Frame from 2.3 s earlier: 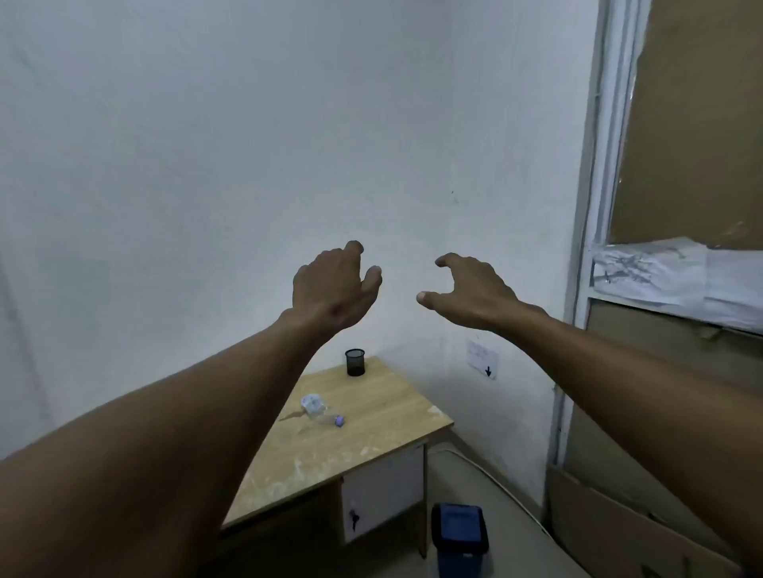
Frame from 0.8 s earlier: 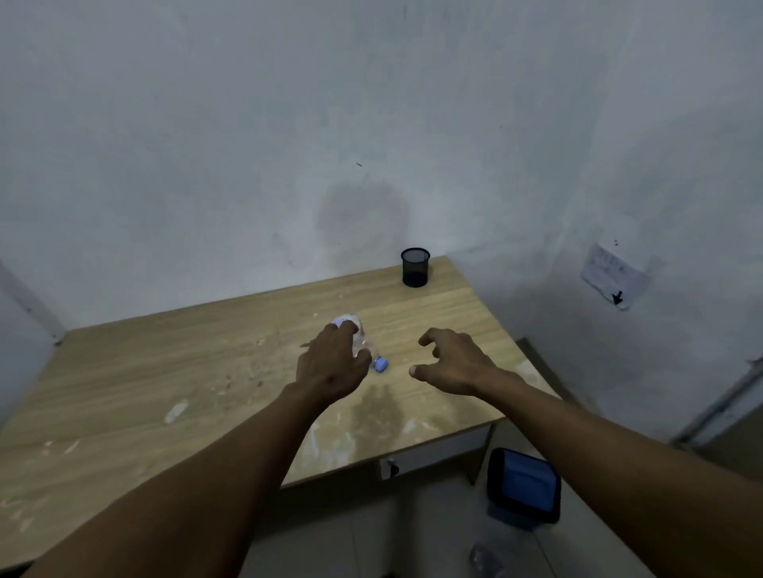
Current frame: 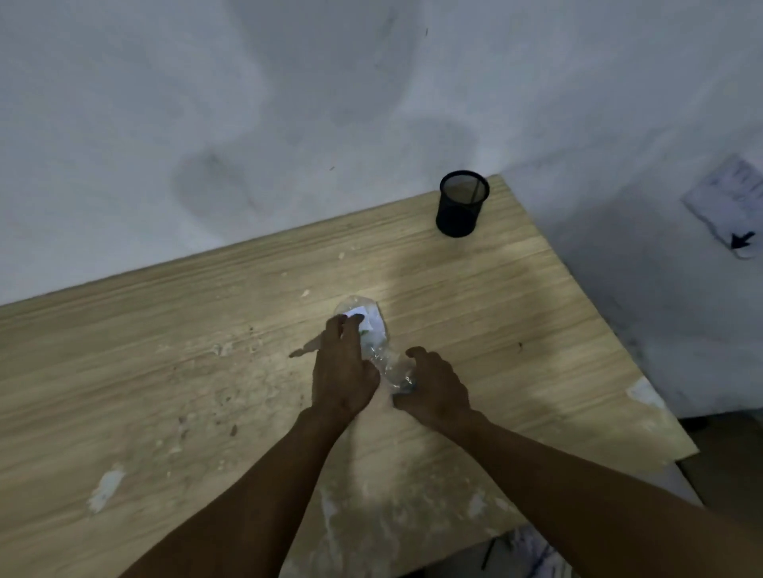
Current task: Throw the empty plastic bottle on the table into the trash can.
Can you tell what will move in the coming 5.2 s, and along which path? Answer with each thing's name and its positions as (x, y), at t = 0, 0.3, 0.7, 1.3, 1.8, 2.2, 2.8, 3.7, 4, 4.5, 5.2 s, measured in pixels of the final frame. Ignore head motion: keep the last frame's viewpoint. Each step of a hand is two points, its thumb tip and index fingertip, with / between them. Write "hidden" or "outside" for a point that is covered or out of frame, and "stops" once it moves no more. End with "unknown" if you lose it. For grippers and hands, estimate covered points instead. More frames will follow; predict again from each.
crushed clear plastic bottle with blue-green label: (379, 346) (382, 348) (478, 413) outside outside (671, 550) (609, 499) (562, 466) (566, 471) (574, 479) (574, 479)
clear plastic bottle with white-orange label: (536, 551) (536, 551) (536, 551) (536, 551) (536, 551) (536, 551) (536, 551) (536, 551) (536, 551) (525, 541) (530, 526)
blue trash can swing lid: (563, 447) (563, 447) (563, 447) (563, 447) (563, 447) (563, 447) (567, 430) (566, 419) (567, 419) (565, 427) (565, 427)
left hand: (362, 368)/(361, 322) (361, 368)/(352, 321) (453, 447)/(492, 361) outside outside (633, 542)/(624, 492) (555, 472)/(556, 444) (547, 455)/(548, 440) stops
right hand: (391, 399)/(406, 356) (396, 398)/(409, 374) (506, 455)/(508, 406) outside outside outside/(700, 557) (613, 524)/(635, 499) (554, 469)/(560, 471) (560, 469)/(564, 472) (535, 558)/(536, 527) (544, 539)/(542, 506)

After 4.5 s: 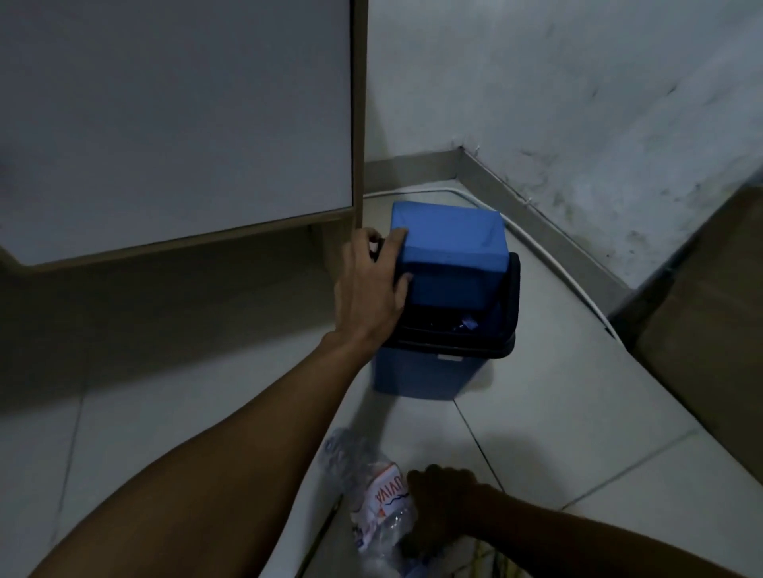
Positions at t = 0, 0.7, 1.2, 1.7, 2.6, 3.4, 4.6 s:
clear plastic bottle with white-orange label: (377, 501) (379, 450) (534, 324) (467, 302) (429, 308) hidden hidden
blue trash can swing lid: (449, 250) (448, 252) (449, 230) (443, 228) (445, 224) (444, 265) (454, 277)
left hand: (409, 274)/(399, 230) (406, 276)/(398, 230) (409, 274)/(395, 228) (394, 273)/(388, 228) (398, 273)/(390, 234) (409, 262)/(389, 233) (415, 255)/(394, 239)
right hand: (395, 539)/(412, 481) (413, 483)/(416, 421) (594, 340)/(600, 281) (519, 332)/(508, 275) (454, 310)/(455, 304) (434, 322)/(458, 336) (473, 316)/(498, 317)

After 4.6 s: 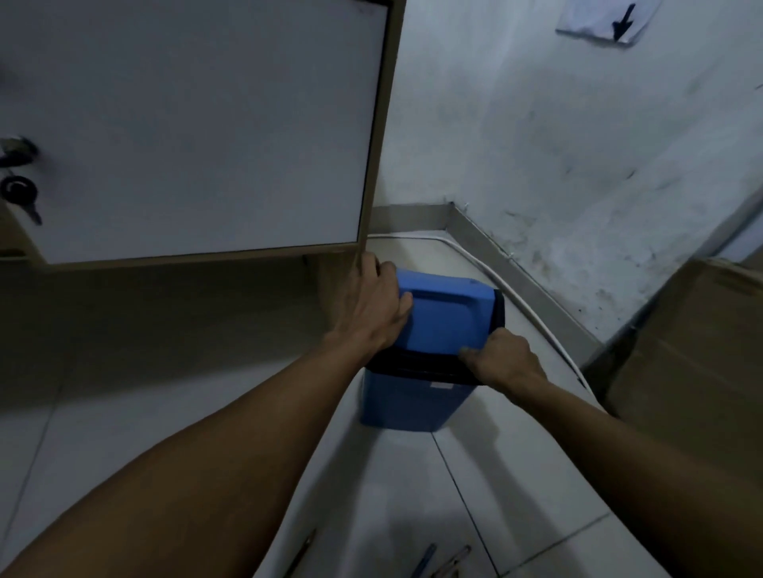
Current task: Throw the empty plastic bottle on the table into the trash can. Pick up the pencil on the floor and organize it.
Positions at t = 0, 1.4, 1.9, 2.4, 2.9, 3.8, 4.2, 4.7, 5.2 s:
bunch of colorful pencils: (439, 564) (439, 564) (439, 564) (439, 564) (439, 564) (439, 564) (439, 564) (439, 564) outside
left hand: (410, 289)/(392, 274) (414, 299)/(382, 262) (316, 492)/(307, 486) (309, 553)/(302, 552) (413, 562)/(393, 565) (366, 503)/(371, 526) outside outside (396, 536)/(398, 553)
right hand: (458, 350)/(481, 353) (474, 384)/(521, 345) (428, 554)/(443, 527) outside outside outside/(422, 574) (477, 529)/(480, 532) outside (467, 565)/outside

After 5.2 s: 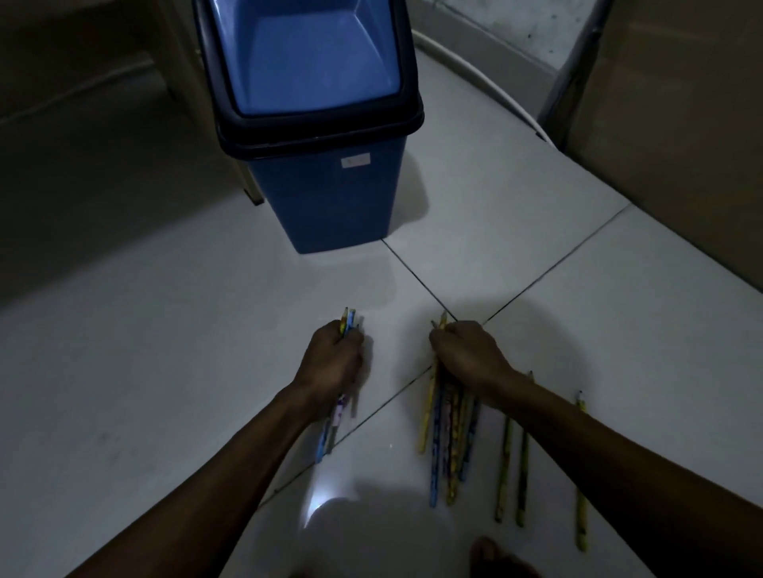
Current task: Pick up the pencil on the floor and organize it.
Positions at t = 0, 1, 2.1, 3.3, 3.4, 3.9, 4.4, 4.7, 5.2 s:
bunch of colorful pencils: (448, 423) (481, 436) (476, 403) (589, 414) (630, 424) (628, 438) (618, 423) (602, 406) (532, 378)
left hand: (355, 333)/(359, 345) (430, 361)/(411, 361) (406, 326)/(407, 349) (493, 361)/(482, 370) (513, 370)/(500, 379) (516, 370)/(508, 381) (495, 319)/(497, 345) (509, 295)/(503, 323) (484, 291)/(499, 319)
right hand: (433, 333)/(447, 358) (464, 408)/(491, 416) (461, 403)/(472, 354) (551, 369)/(545, 375) (585, 374)/(592, 383) (549, 414)/(590, 422) (567, 390)/(565, 407) (541, 364)/(531, 369) (474, 335)/(455, 335)

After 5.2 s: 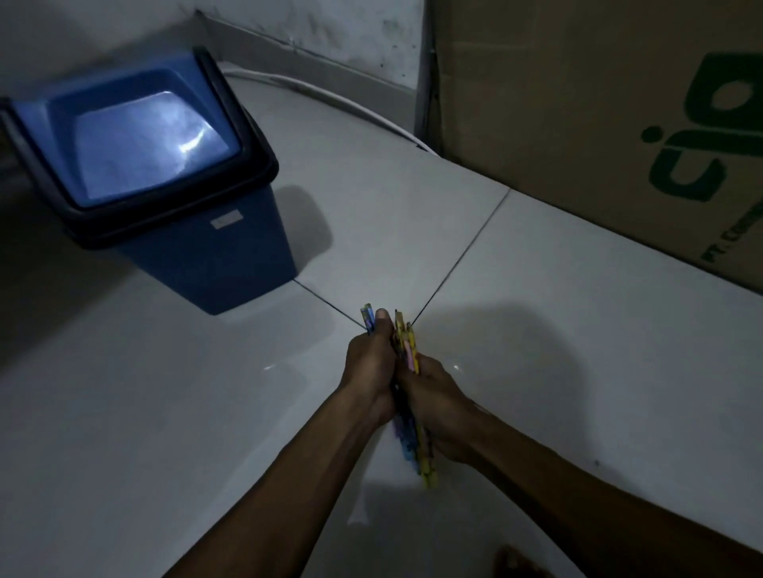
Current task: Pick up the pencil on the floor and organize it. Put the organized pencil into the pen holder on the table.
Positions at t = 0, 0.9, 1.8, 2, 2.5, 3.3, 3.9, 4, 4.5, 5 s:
bunch of colorful pencils: (405, 387) (391, 380) (405, 219) (386, 185) outside hidden hidden hidden hidden hidden
left hand: (384, 307)/(409, 329) (345, 267)/(369, 314) (336, 255)/(374, 258) (337, 225)/(376, 226) outside/(286, 49) unknown
right hand: (385, 352)/(367, 357) (374, 352)/(350, 354) (355, 194)/(380, 222) (342, 164)/(362, 193) outside unknown

